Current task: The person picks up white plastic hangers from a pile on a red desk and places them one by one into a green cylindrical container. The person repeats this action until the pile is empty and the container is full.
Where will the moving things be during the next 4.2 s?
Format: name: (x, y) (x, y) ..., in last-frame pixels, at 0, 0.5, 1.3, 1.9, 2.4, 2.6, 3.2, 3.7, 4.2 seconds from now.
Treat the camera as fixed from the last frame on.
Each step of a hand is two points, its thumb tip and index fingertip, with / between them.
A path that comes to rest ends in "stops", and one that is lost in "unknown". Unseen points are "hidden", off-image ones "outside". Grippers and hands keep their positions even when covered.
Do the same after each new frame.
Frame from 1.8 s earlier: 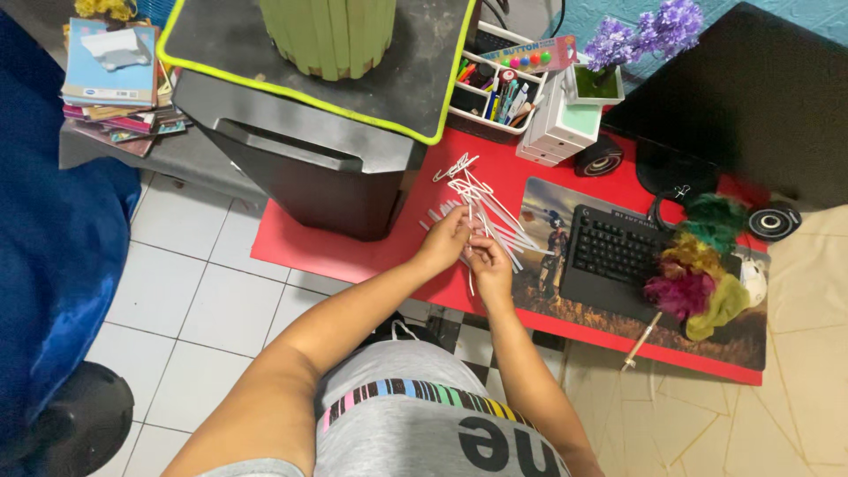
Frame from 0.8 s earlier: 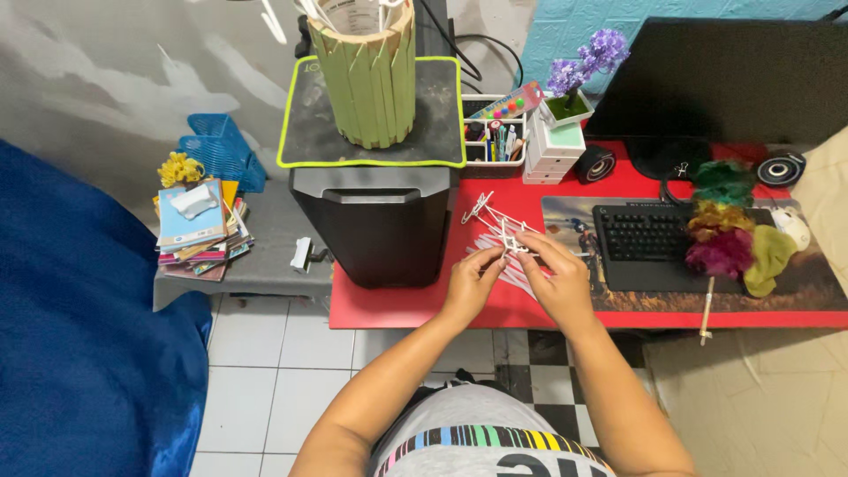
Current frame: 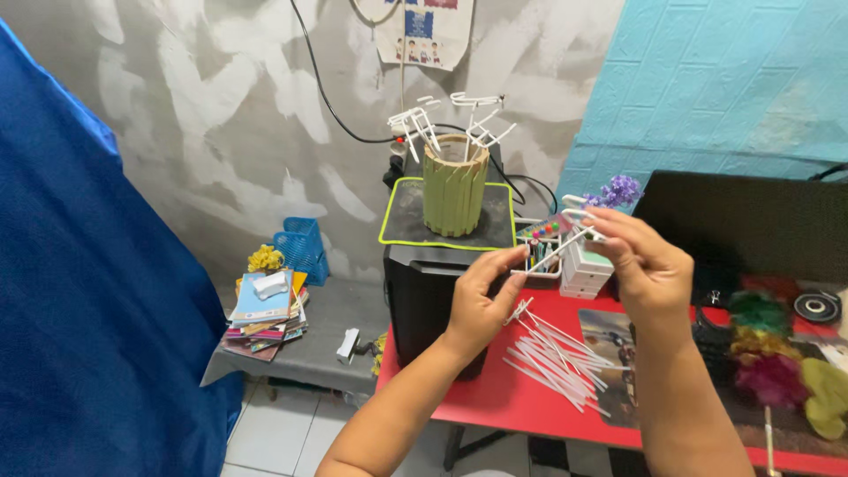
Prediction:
white plastic hook hanger: (570, 236) (513, 112) (432, 107) (428, 112) (428, 112) hidden hidden hidden hidden
left hand: (522, 276)/(521, 248) (426, 200)/(394, 164) (420, 175)/(394, 143) (432, 192)/(395, 157) (575, 272)/(564, 225) (594, 294)/(585, 251) (539, 352)/(526, 328) (534, 355)/(520, 333) (532, 355)/(519, 336)
right hand: (612, 240)/(597, 223) (511, 140)/(514, 120) (437, 88)/(433, 74) (491, 142)/(482, 108) (569, 272)/(574, 232) (592, 296)/(596, 262) (567, 352)/(560, 339) (563, 338)/(560, 330) (546, 333)/(546, 330)

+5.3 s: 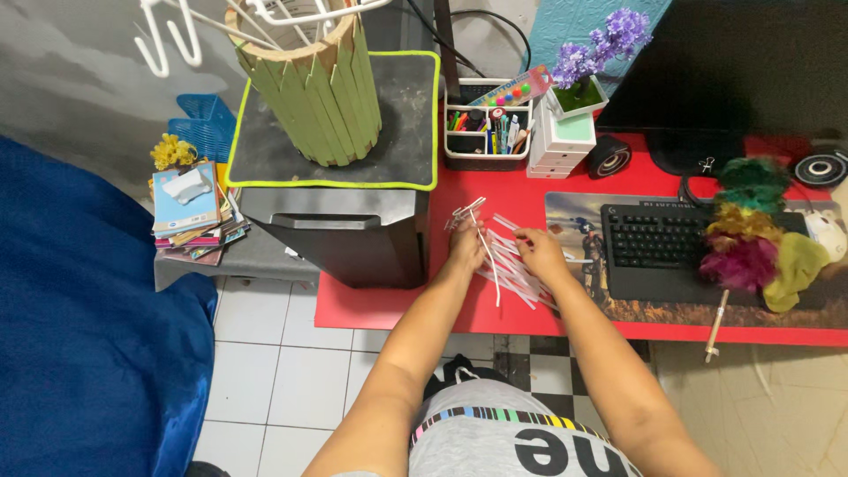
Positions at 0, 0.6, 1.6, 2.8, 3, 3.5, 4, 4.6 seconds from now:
white plastic hook hanger: (477, 231) (475, 234) (474, 226) (471, 212) (478, 211) (484, 212) (505, 220) (442, 317)
white plastic hook hanger: hidden hidden hidden (505, 202) (505, 202) (509, 204) (504, 219) (497, 240)
left hand: (479, 218)/(479, 206) (474, 225)/(481, 222) (475, 225)/(485, 220) (468, 211)/(478, 208) (476, 216)/(487, 217) (484, 223)/(488, 216) (509, 236)/(513, 229) (421, 321)/(430, 293)
right hand: (517, 242)/(517, 232) (484, 273)/(488, 265) (504, 258)/(509, 254) (531, 237)/(529, 233) (532, 237)/(531, 233) (526, 242)/(535, 224) (518, 244)/(519, 219) (487, 357)/(478, 333)

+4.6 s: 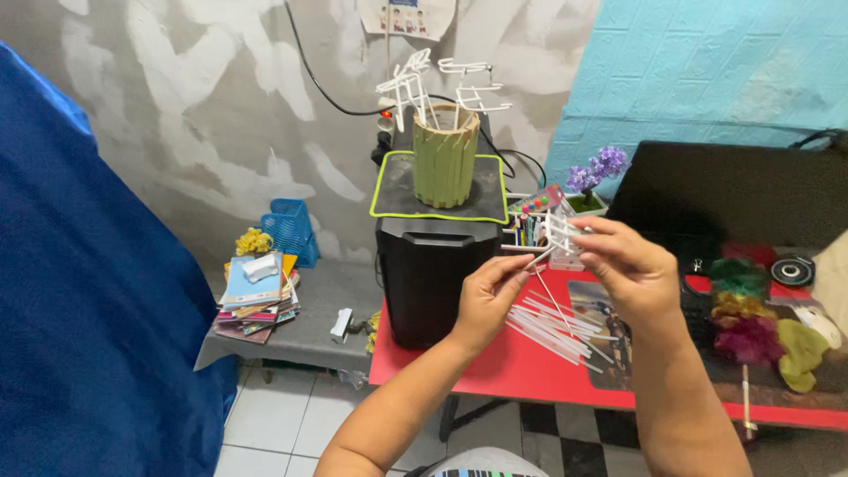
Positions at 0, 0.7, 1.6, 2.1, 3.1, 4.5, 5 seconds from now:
white plastic hook hanger: (554, 242) (447, 74) (411, 92) (416, 96) (434, 85) (429, 90) (417, 95)
left hand: (526, 274)/(531, 258) (384, 148)/(367, 116) (377, 127)/(376, 111) (386, 124)/(375, 107) (428, 123)/(418, 98) (402, 120)/(405, 99) (401, 145)/(394, 120)
right hand: (581, 260)/(578, 240) (462, 101)/(461, 78) (423, 109)/(417, 85) (417, 120)/(419, 75) (461, 114)/(453, 100) (462, 115)/(466, 107) (455, 129)/(460, 102)

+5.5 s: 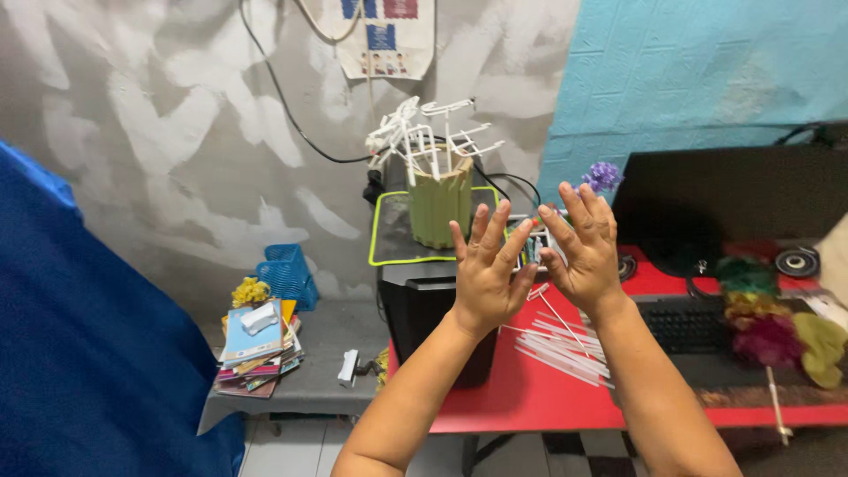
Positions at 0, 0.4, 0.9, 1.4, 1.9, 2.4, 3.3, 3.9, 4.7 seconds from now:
white plastic hook hanger: (551, 307) (551, 307) (551, 307) (545, 306) (539, 299) (572, 276) (591, 285) (642, 197) (561, 72)
left hand: (534, 263)/(529, 222) (607, 287)/(595, 248) (562, 333)/(545, 313) (552, 334)/(539, 320) (554, 314)/(552, 311) (575, 290)/(575, 284) (580, 306)/(581, 296) (595, 285)/(571, 234) (483, 208)/(436, 172)
right hand: (540, 250)/(541, 209) (615, 283)/(617, 254) (575, 334)/(569, 325) (571, 343)/(564, 332) (576, 334)/(568, 319) (596, 292)/(600, 273) (604, 287)/(603, 267) (684, 197)/(674, 181) (607, 72)/(601, 53)

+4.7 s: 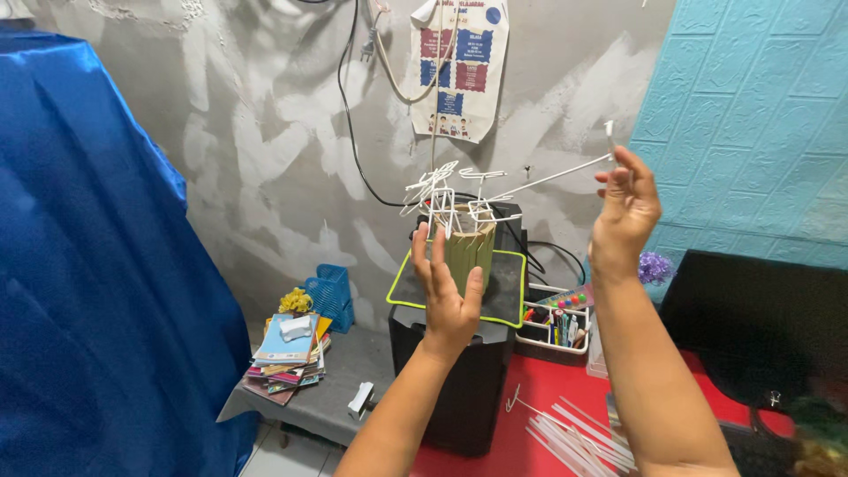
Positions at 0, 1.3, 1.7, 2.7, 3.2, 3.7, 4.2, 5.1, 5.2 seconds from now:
white plastic hook hanger: (583, 163) (470, 178) stops
white plastic hook hanger: (522, 403) (522, 403) (522, 403) (522, 403) (533, 384) (564, 351) (588, 371) (594, 320) (598, 294)
left hand: (478, 270)/(440, 230) (488, 303)/(438, 264) (596, 368)/(563, 310) (543, 431)/(528, 402) (541, 400)/(535, 384) (563, 365)/(567, 359) (575, 389)/(581, 382) (495, 353)/(505, 334) (473, 331)/(478, 309)
right hand: (616, 171)/(616, 153) (534, 248)/(522, 228) (577, 341)/(585, 303) outside/(574, 457) outside/(578, 455) (595, 443)/(592, 420) (593, 392)/(603, 364) (621, 344)/(619, 316) (631, 320)/(632, 294)

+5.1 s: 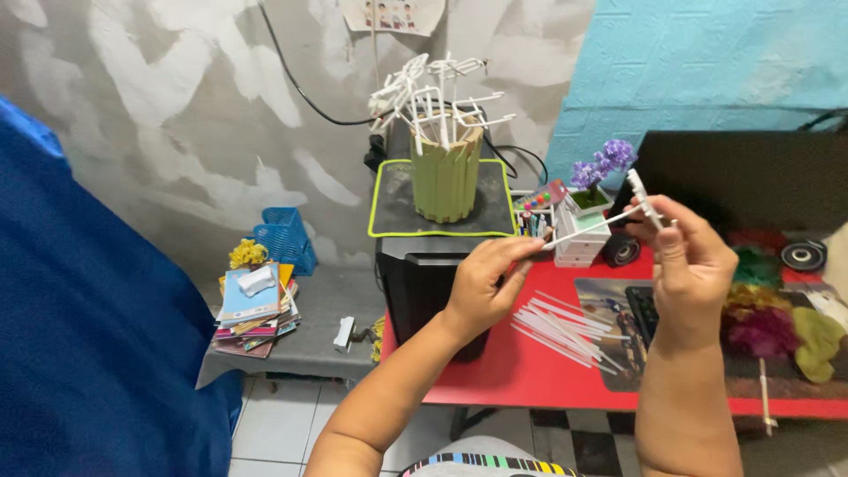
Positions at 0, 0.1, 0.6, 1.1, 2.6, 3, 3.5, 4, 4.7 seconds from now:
white plastic hook hanger: (625, 212) (636, 183) (610, 69) (485, 87) (474, 88) (474, 88) hidden hidden hidden
left hand: (526, 266)/(538, 244) (504, 248)/(510, 223) (393, 182)/(349, 145) (389, 168)/(375, 135) (445, 216)/(393, 177) (573, 268)/(544, 216) (601, 297)/(590, 260) (572, 365)/(563, 338) (563, 382)/(563, 351)
right hand: (663, 230)/(652, 203) (683, 203)/(674, 177) (650, 86)/(653, 60) (510, 92)/(507, 69) (520, 182)/(524, 138) (580, 262)/(586, 218) (615, 319)/(618, 289) (600, 374)/(601, 349) (599, 376)/(601, 365)

